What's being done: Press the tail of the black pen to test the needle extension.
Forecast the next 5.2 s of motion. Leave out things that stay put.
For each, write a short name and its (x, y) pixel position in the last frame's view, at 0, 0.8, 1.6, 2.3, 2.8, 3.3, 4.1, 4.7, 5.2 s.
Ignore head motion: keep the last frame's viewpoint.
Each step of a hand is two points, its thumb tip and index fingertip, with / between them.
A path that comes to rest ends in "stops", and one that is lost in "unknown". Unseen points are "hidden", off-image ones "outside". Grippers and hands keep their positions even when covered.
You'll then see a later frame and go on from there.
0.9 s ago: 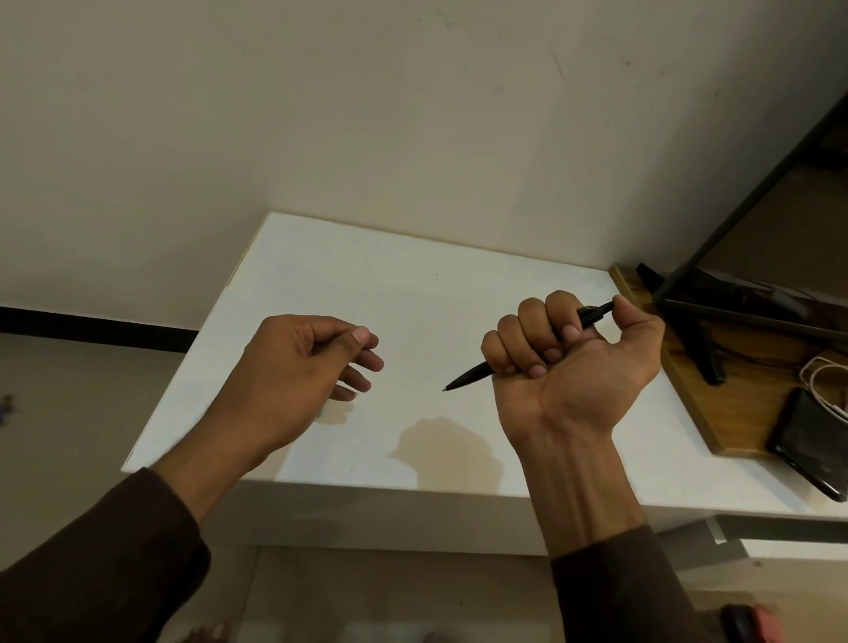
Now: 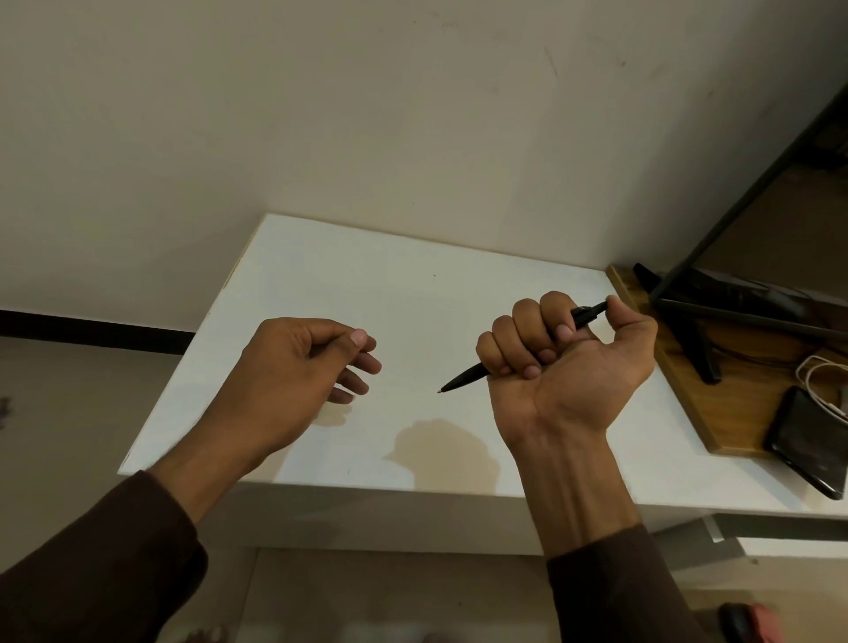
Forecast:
black mechanical pen: (525, 347) (524, 349) (528, 349) (527, 351) (529, 351) (527, 352) (543, 349) (541, 351) (536, 351)
left hand: (353, 332)/(373, 345) (354, 331)/(376, 345) (354, 332)/(375, 343) (354, 331)/(376, 343) (355, 332)/(376, 345) (357, 335)/(377, 346) (432, 454)/(442, 383) (439, 471)/(456, 385) (444, 477)/(458, 383)
right hand: (600, 300)/(562, 344) (599, 303)/(563, 345) (602, 304)/(565, 346) (604, 304)/(567, 346) (602, 303)/(566, 347) (600, 305)/(568, 347) (618, 305)/(579, 347) stops

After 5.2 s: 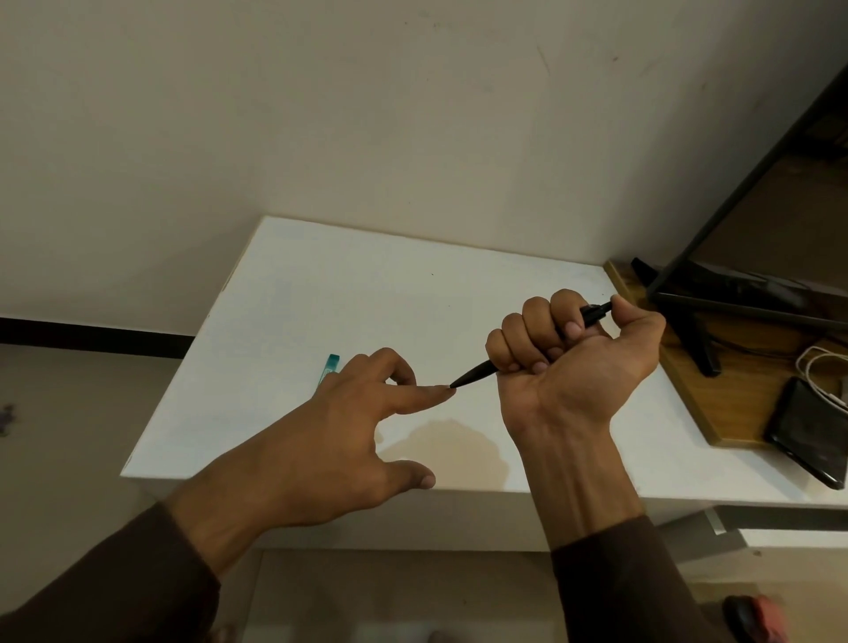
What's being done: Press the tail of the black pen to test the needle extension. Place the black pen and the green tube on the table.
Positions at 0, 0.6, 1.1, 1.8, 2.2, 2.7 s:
black mechanical pen: (531, 346) (512, 333) (479, 334) (440, 398) (433, 399) (418, 396)
small green tube: (329, 369) (329, 369) (329, 369) (329, 369) (320, 383) (364, 382)
left hand: (442, 474)/(455, 380) (436, 462)/(443, 379) (355, 384)/(340, 387) (335, 374)/(305, 399) (317, 383)/(327, 349) (367, 381)/(362, 348)
right hand: (605, 300)/(572, 342) (562, 296)/(523, 299) (505, 302)/(480, 317) (435, 356)/(450, 393) (430, 367)/(446, 397) (414, 369)/(423, 392)

